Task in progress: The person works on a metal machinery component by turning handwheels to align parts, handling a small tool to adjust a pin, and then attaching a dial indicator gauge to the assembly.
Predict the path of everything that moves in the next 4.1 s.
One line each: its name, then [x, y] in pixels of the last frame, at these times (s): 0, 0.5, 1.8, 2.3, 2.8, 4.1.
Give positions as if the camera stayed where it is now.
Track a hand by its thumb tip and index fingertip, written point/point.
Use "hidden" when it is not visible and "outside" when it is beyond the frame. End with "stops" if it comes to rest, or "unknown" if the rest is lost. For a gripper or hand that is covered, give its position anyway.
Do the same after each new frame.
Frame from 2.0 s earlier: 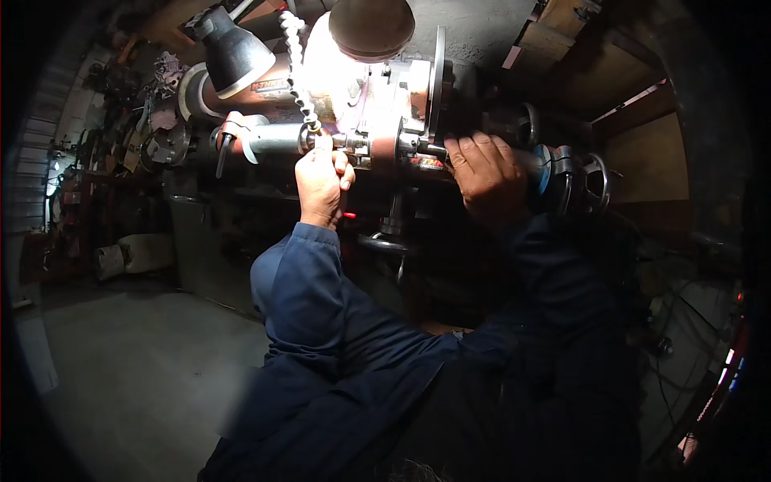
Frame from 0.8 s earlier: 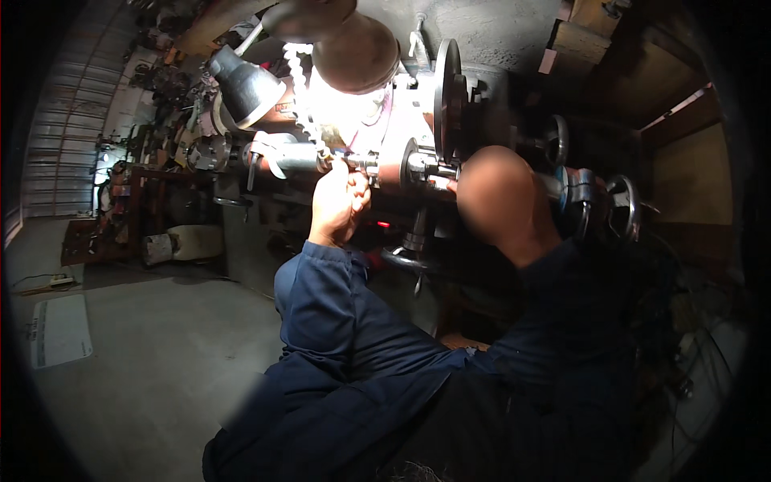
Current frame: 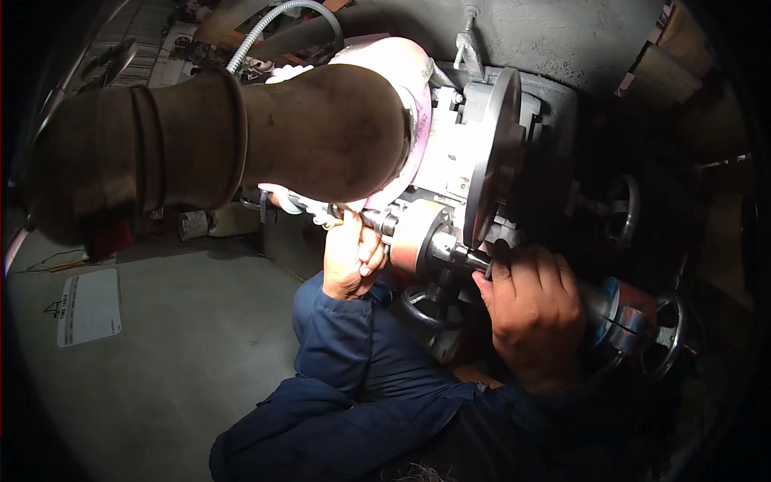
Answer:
left hand: [344, 206]/[356, 249] [347, 207]/[359, 254] [348, 202]/[366, 233] [356, 202]/[378, 233] [351, 200]/[373, 236] [368, 195]/[388, 227]
right hand: [487, 281]/[504, 249] [560, 351]/[598, 304] [483, 274]/[498, 254] unknown

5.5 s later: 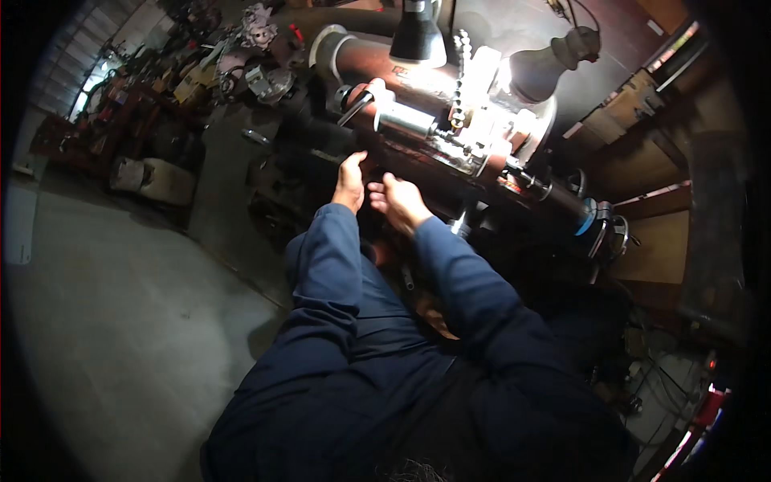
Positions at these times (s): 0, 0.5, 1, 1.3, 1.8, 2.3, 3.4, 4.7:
left hand: [362, 152]/[373, 152] [367, 154]/[374, 156] [388, 154]/[387, 162] [316, 142]/[311, 139] [308, 110]/[315, 108] [401, 181]/[399, 175] [459, 267]/[435, 230] [449, 266]/[443, 233]
right hand: [387, 172]/[376, 179] [378, 165]/[371, 166] [385, 168]/[383, 163] [380, 268]/[390, 277] [604, 264]/[610, 262] [624, 229]/[625, 218] [618, 235]/[640, 222] [625, 237]/[611, 215]

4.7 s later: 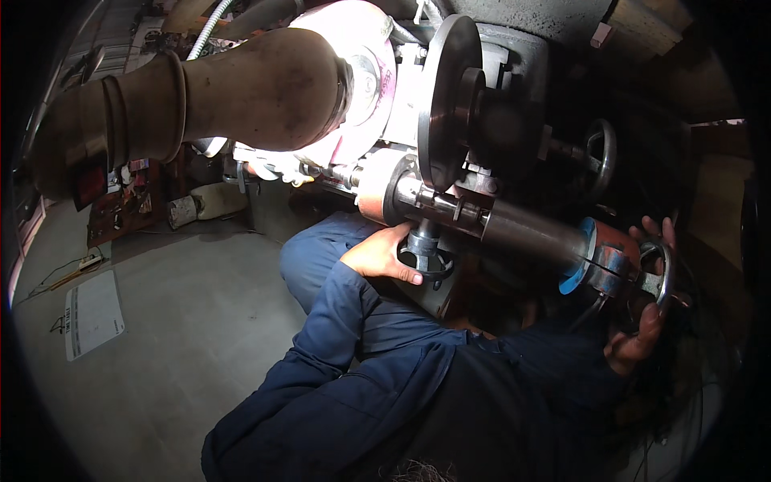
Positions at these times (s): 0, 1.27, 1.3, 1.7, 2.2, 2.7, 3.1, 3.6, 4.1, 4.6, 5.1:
left hand: [419, 282]/[424, 231] [421, 280]/[426, 232] [422, 280]/[426, 231] [421, 280]/[424, 231] [420, 284]/[422, 231] [423, 252]/[405, 225] [394, 237]/[417, 232] [402, 234]/[421, 236] stops
right hand: [661, 308]/[666, 220] [655, 322]/[672, 214] [653, 325]/[673, 214] [663, 315]/[668, 218] [662, 311]/[666, 220] [665, 308]/[666, 219] [668, 306]/[666, 219] [664, 313]/[663, 221] [661, 310]/[667, 221] [677, 301]/[663, 215] [681, 273]/[677, 231]

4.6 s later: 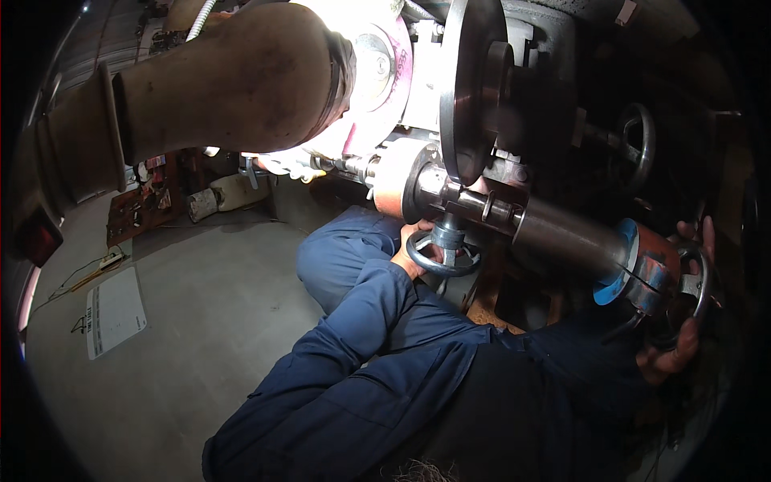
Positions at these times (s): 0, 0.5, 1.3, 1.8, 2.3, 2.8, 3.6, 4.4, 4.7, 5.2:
left hand: [429, 220]/[450, 221] [431, 220]/[447, 220] [335, 172]/[361, 181] [344, 167]/[366, 180] [349, 176]/[365, 187] [451, 274]/[447, 217] [445, 273]/[450, 223] stops
right hand: [709, 314]/[700, 216] [712, 279]/[711, 233] [689, 290]/[709, 246] [691, 273]/[709, 241] [712, 289]/[712, 252] [715, 261]/[705, 224] [712, 268]/[715, 224] [709, 287]/[713, 240] [689, 318]/[717, 280] [714, 277]/[710, 234]

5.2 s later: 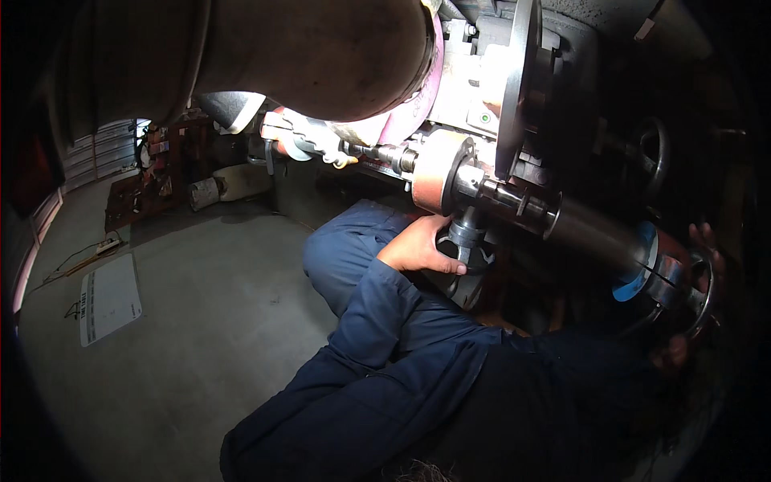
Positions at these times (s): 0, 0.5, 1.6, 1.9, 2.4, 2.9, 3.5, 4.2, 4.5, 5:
chrome spoked tailstock handwheel: [699, 295] [701, 299] [693, 302] [693, 298] [692, 293] [696, 296] [699, 295] [696, 303] [696, 313] [697, 314]
left hand: [462, 269]/[467, 226] [460, 272]/[468, 219] [439, 234]/[436, 206] [372, 171]/[386, 185] [377, 158]/[397, 177] [355, 163]/[364, 162] [422, 191]/[338, 147] [399, 206]/[312, 160] [389, 206]/[310, 162] [389, 196]/[312, 151]
right hand: [715, 283]/[712, 242] [713, 256]/[698, 235] [695, 284]/[699, 235] [691, 306]/[704, 228] [698, 310]/[713, 229] [716, 305]/[710, 223] [706, 300]/[726, 245] [687, 307]/[700, 265] [691, 296]/[700, 258] [703, 279]/[712, 245]

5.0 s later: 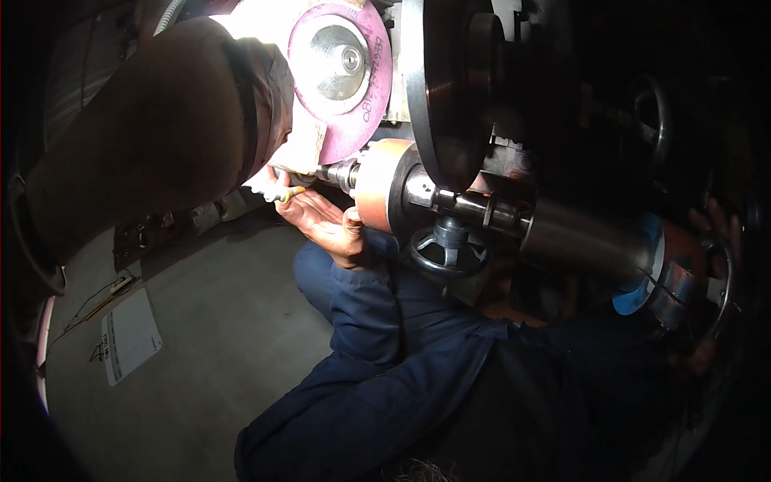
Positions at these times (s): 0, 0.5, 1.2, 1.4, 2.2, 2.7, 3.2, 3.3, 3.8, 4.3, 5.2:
chrome spoked tailstock handwheel: [714, 293] [705, 290] [708, 290] [705, 285] [705, 291] [707, 277] [714, 277] [716, 279] [712, 280] stops
metal shaft with orange collar: [387, 186] [387, 187] [387, 186] [390, 184] [394, 181] [404, 178] [410, 177] [414, 178] [407, 181] stops
left hand: [354, 211]/[274, 176] [355, 211]/[276, 186] [360, 217]/[280, 184] [363, 213]/[276, 182] [374, 209]/[273, 187] [382, 202]/[287, 174] [388, 197]/[298, 176] [391, 200]/[301, 175] [332, 209]/[338, 189] [372, 183]/[375, 166] [368, 185]/[368, 165]
right hand: [719, 254]/[726, 213] [700, 268]/[711, 210] [701, 329]/[727, 221] [712, 313]/[711, 204] [714, 303]/[718, 231] [723, 253]/[723, 233] [718, 269]/[722, 249] [717, 274]/[722, 247] [704, 293]/[717, 244] [698, 306]/[718, 234] [687, 335]/[724, 224]

